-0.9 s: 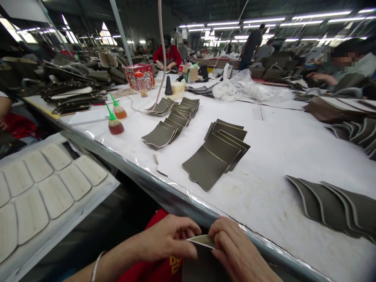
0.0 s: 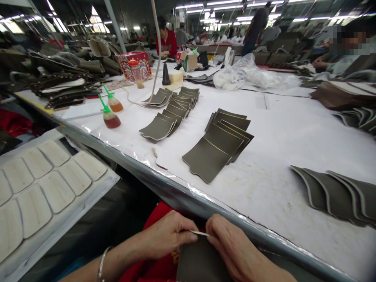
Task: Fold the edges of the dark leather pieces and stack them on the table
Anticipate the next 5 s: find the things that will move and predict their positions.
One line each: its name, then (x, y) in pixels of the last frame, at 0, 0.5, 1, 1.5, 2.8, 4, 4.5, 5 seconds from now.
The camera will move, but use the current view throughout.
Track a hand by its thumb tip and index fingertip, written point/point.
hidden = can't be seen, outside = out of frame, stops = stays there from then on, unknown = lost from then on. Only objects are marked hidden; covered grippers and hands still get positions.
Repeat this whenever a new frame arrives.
dark leather piece: (199, 260) (199, 260) (209, 262) (213, 266) (215, 268) hidden outside outside
dark leather piece: (206, 159) (206, 159) (206, 159) (206, 159) (206, 159) (206, 159) (209, 163) (215, 171)
left hand: (199, 241)/(195, 252) (203, 240)/(199, 248) (208, 240)/(210, 251) (206, 240)/(204, 252) (200, 245)/(207, 240) unknown
right hand: (212, 234)/(212, 247) (210, 235)/(211, 250) (217, 246)/(210, 238) (222, 249)/(222, 255) (227, 246)/(238, 264) unknown

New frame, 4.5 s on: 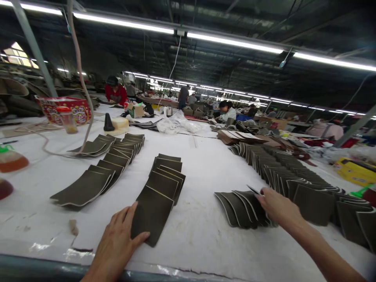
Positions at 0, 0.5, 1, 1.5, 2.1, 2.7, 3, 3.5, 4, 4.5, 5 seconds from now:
dark leather piece: (263, 205) (258, 205) (241, 201) stops
dark leather piece: (150, 215) (157, 223) (166, 234) outside outside outside outside outside outside outside outside
left hand: (142, 226)/(135, 203) (144, 224)/(139, 206) (148, 230)/(143, 231) outside outside outside outside outside outside outside outside
right hand: (259, 196)/(262, 202) (230, 196)/(237, 188) (186, 213)/(186, 206) unknown

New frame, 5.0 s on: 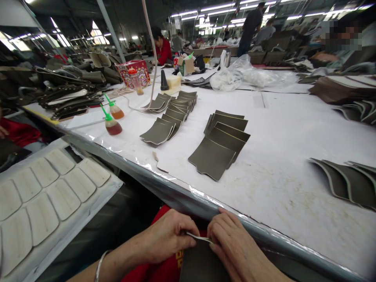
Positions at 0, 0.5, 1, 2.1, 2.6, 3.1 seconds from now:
dark leather piece: (200, 261) (203, 265) (206, 267) (207, 268) (205, 268) (204, 270)
left hand: (193, 247)/(201, 250) (208, 249)/(211, 257) (215, 248)/(213, 263) (212, 250)/(209, 262) (210, 248)/(208, 259) (209, 250)/(207, 263)
right hand: (216, 240)/(210, 249) (216, 243)/(214, 255) (223, 251)/(216, 245) (237, 250)/(232, 257) (228, 253)/(216, 248) (224, 258)/(209, 246)

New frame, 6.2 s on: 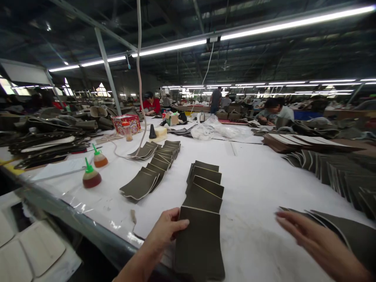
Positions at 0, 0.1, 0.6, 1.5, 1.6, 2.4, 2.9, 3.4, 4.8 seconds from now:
dark leather piece: (199, 243) (205, 259) outside outside outside outside outside outside outside
left hand: (195, 222)/(194, 219) (197, 241)/(198, 234) outside outside outside outside outside outside outside
right hand: (267, 224)/(263, 223) (249, 240)/(246, 240) outside outside outside outside outside outside outside

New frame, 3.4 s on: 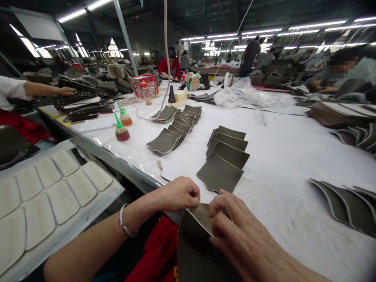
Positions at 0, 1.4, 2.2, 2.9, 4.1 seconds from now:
dark leather piece: (199, 247) (199, 280) outside outside outside
left hand: (194, 211)/(194, 214) (194, 268)/(198, 272) (210, 269)/(209, 278) (212, 273)/outside (206, 269)/(203, 267)
right hand: (214, 234)/(211, 245) (214, 262)/(210, 268) (220, 275)/(215, 265) (216, 272)/outside (235, 271)/outside

